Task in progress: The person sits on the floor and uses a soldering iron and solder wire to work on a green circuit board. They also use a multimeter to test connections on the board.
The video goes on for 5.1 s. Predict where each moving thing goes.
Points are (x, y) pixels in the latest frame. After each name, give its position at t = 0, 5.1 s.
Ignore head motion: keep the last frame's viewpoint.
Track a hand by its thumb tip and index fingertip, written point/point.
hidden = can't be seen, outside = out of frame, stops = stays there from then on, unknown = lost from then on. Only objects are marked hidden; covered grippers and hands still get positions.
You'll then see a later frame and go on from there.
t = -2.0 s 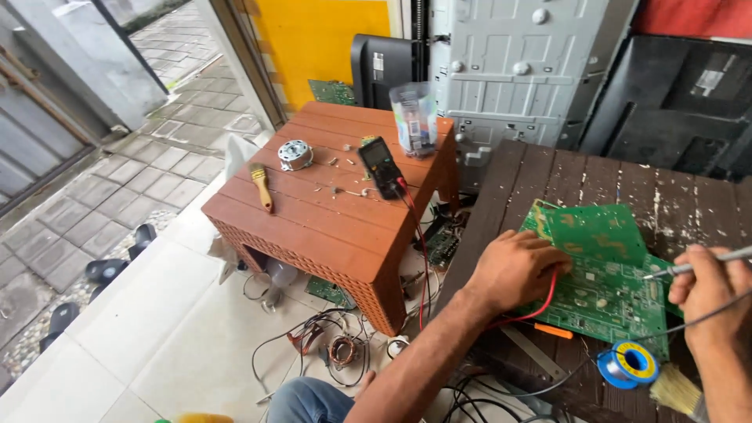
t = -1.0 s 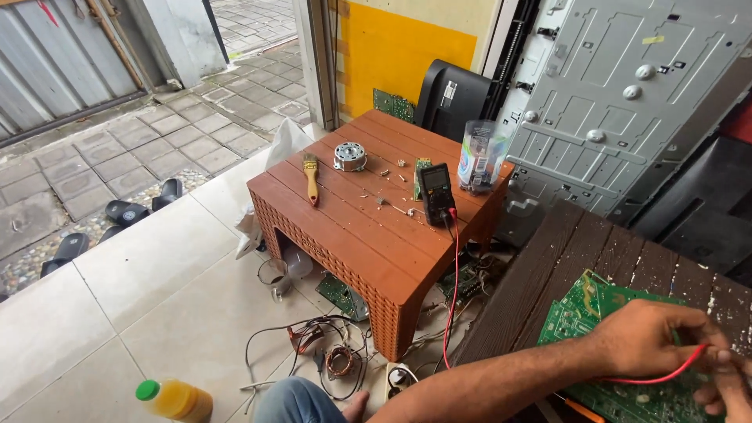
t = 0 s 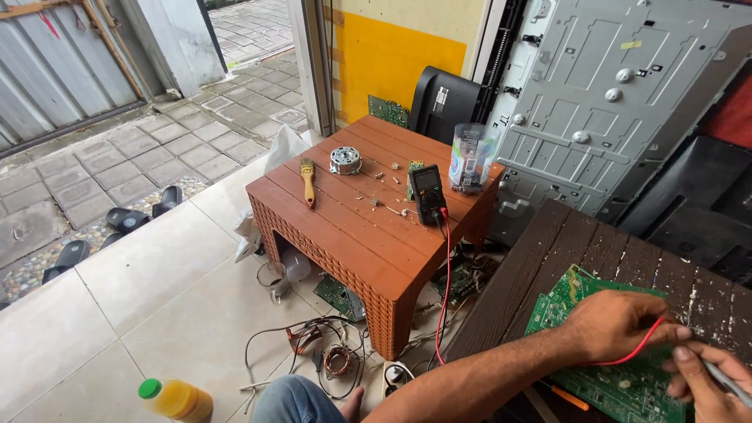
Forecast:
red multimeter test lead: (635, 350) (497, 311)
left hand: (685, 331)/(654, 335) (527, 287)/(525, 297)

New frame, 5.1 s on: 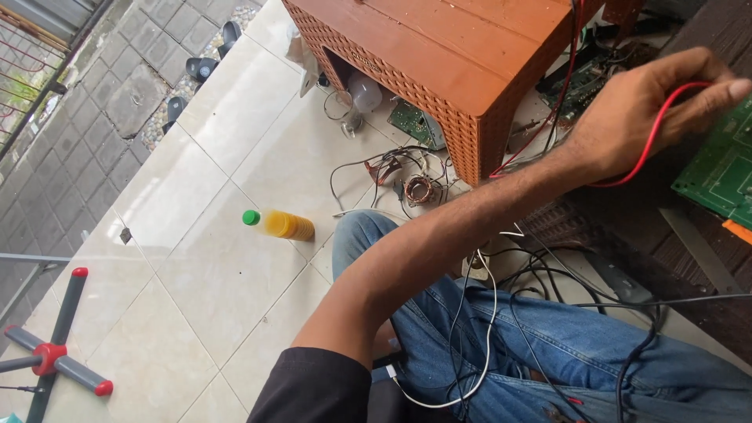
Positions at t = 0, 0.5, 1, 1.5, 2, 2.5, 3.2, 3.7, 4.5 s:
red multimeter test lead: (649, 141) (639, 144) (630, 147) (656, 157) (652, 140) (642, 145) (653, 143) outside (735, 152)

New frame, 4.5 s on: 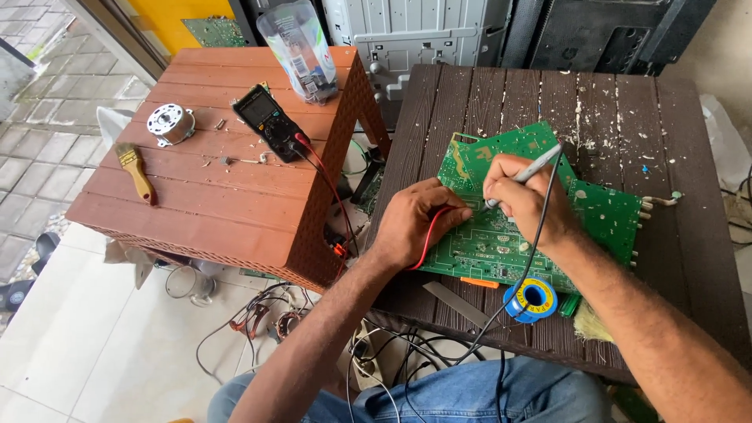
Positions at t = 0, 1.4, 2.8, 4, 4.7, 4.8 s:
red multimeter test lead: (429, 235) (427, 239) (403, 225) stops
left hand: (470, 212)/(467, 211) (466, 217)/(459, 216) (431, 185)/(428, 194) (428, 189)/(427, 186) stops

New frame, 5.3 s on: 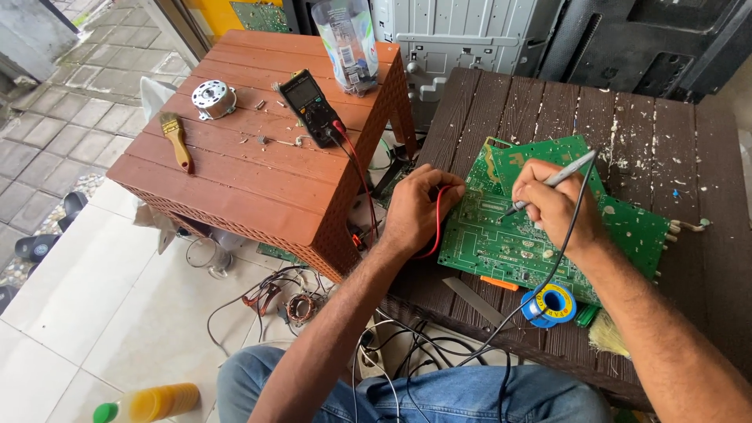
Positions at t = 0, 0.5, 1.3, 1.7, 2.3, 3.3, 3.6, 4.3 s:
gray multimeter probe with black cable: (555, 180) (553, 181) (552, 181) (552, 182) (596, 159) outside (539, 375) outside
red multimeter test lead: (438, 221) (441, 222) (441, 220) (442, 220) (333, 271) outside outside outside
left hand: (463, 190)/(460, 187) (462, 190)/(460, 188) (461, 190)/(460, 188) (461, 190)/(460, 188) (374, 226)/(378, 221) outside outside outside
right hand: (519, 192)/(513, 201) (522, 189)/(519, 207) (521, 191)/(519, 205) (521, 191)/(519, 205) (554, 160)/(544, 162) outside/(412, 414) (511, 391)/(511, 384) outside

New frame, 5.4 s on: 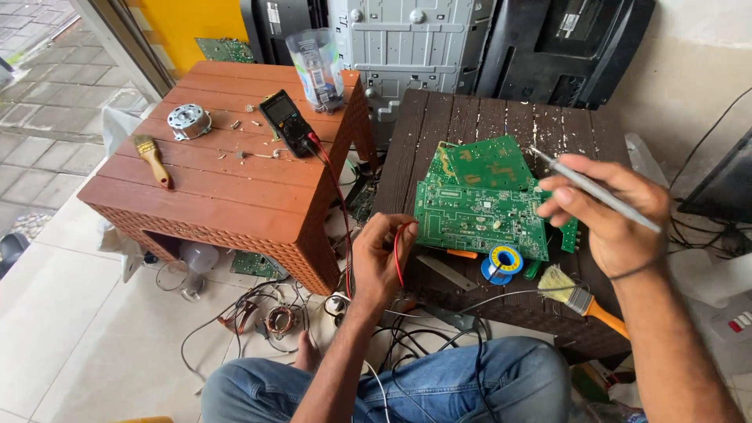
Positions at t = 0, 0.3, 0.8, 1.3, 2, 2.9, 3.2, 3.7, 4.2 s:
gray multimeter probe with black cable: (597, 190) (522, 156) (498, 168) (497, 173) (495, 175) (544, 188) (544, 189) (560, 189) (550, 191)
red multimeter test lead: (396, 253) (404, 250) (394, 241) (387, 239) (397, 249) (397, 249) (403, 246) stops
wide paintbrush with orange handle: (580, 301) (580, 301) (580, 301) (580, 301) (580, 301) (580, 301) (579, 386) hidden hidden
left hand: (416, 227)/(414, 229) (422, 224)/(419, 224) (415, 211)/(415, 212) (416, 216)/(415, 217) (421, 229)/(419, 226) (418, 227)/(420, 224) (429, 226)/(432, 223) stops
right hand: (557, 193)/(562, 162) (494, 160)/(490, 166) (477, 176)/(474, 185) (475, 183)/(474, 190) (473, 188)/(474, 197) (518, 193)/(513, 202) (520, 190)/(512, 200) (533, 187)/(527, 202) (524, 188)/(518, 202)

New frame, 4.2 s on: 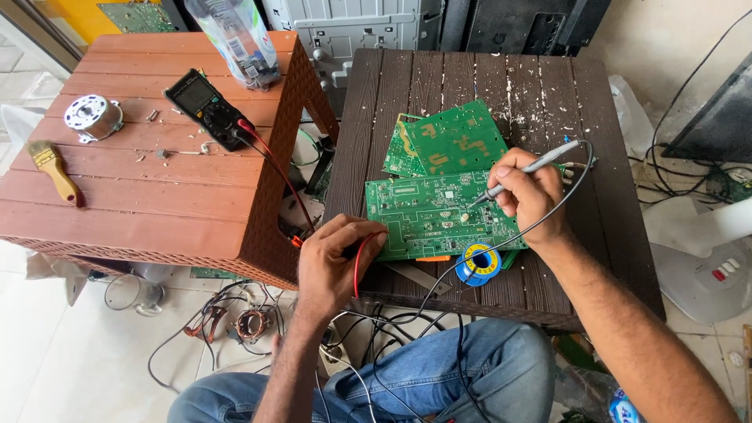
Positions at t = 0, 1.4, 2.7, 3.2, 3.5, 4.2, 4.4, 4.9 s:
gray multimeter probe with black cable: (529, 170) (508, 183) (505, 179) (502, 179) (504, 179) stops
red multimeter test lead: (357, 262) (358, 260) (371, 258) stops
left hand: (384, 235)/(387, 231) (383, 235)/(384, 228) (403, 235)/(403, 227) (397, 236)/(399, 228) (397, 238)/(399, 229) stops
right hand: (498, 169)/(492, 186) (474, 189)/(470, 206) (476, 186)/(472, 205) (477, 184)/(471, 204) (479, 184)/(473, 204) (479, 184)/(474, 204) (478, 184)/(473, 204) (478, 179)/(471, 196)

